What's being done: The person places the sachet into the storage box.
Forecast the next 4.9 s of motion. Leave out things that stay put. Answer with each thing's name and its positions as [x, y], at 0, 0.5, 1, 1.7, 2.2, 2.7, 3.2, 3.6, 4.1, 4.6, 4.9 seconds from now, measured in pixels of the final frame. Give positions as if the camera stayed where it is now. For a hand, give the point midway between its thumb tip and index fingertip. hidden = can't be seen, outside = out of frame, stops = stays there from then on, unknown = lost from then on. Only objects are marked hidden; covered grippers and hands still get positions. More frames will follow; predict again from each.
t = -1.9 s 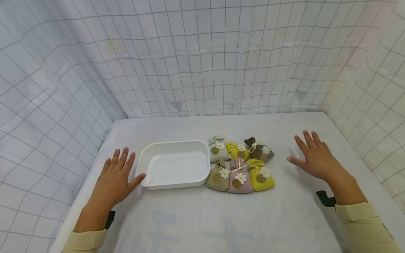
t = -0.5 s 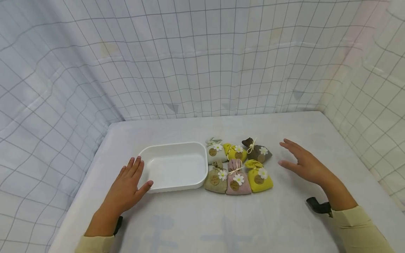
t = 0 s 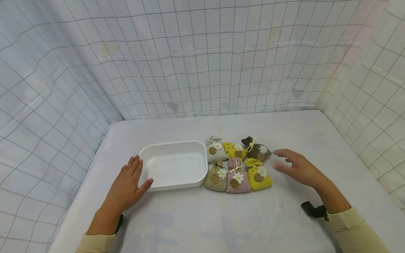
yellow sachet with white flower: [259, 176] [259, 176] [259, 176] [259, 176] [258, 176] [258, 173] [258, 164] [252, 154] [239, 147] [226, 142] [218, 139]
right hand: [266, 159] [260, 165] [255, 166] [251, 168] [251, 167] [252, 164] [252, 157] [247, 147] [233, 140] [219, 135] [212, 132]

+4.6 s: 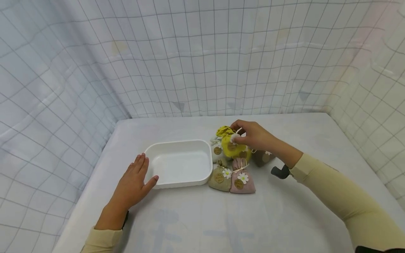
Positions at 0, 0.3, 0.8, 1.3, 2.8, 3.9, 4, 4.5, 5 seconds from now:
yellow sachet with white flower: [232, 143] [224, 139] [211, 139] [191, 147] [169, 150] [158, 154] [157, 154] [157, 158] [159, 157]
right hand: [225, 135] [218, 132] [203, 132] [183, 139] [161, 143] [149, 148] [149, 148] [149, 152] [150, 149]

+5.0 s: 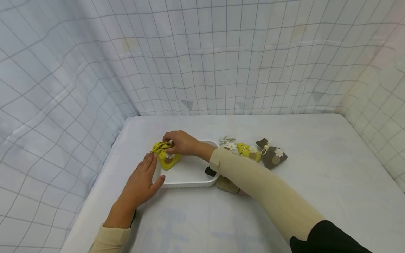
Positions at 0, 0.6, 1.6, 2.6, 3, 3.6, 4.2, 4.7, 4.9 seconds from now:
right hand: [159, 147] [169, 136] [218, 129] [269, 141] [269, 148] [266, 150] stops

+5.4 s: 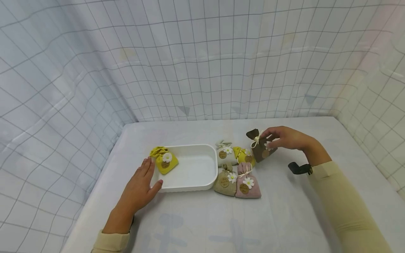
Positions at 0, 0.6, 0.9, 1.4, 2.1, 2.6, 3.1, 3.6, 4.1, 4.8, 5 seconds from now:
dark brown sachet with white flower: [260, 147] [245, 139] [235, 138] [223, 137] [205, 137] [194, 141] [181, 147] [176, 157] [176, 161] [178, 164] [178, 164]
right hand: [257, 143] [241, 134] [231, 133] [219, 132] [202, 133] [190, 136] [177, 142] [172, 153] [171, 157] [173, 160] [174, 160]

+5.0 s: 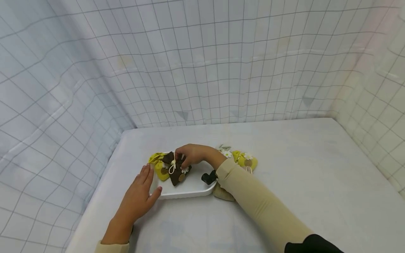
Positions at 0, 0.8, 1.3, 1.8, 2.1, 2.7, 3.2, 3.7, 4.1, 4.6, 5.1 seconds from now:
right hand: [173, 165] [174, 166] [176, 164] [176, 161] [188, 151] [223, 156] [247, 167] [250, 175] [246, 181] [243, 184] [243, 184]

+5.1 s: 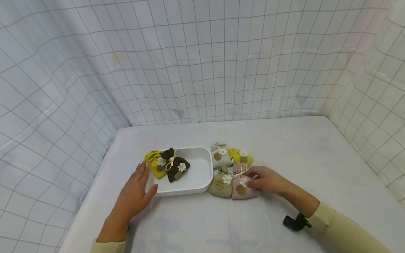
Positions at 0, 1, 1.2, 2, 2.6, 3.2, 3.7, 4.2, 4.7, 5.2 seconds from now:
pink sachet with white flower: [244, 183] [242, 167] [237, 159] [215, 150] [200, 156] [194, 156] [189, 160] [195, 163] stops
right hand: [239, 181] [238, 165] [233, 158] [211, 148] [196, 152] [190, 153] [185, 156] [187, 151] [198, 151] [216, 150]

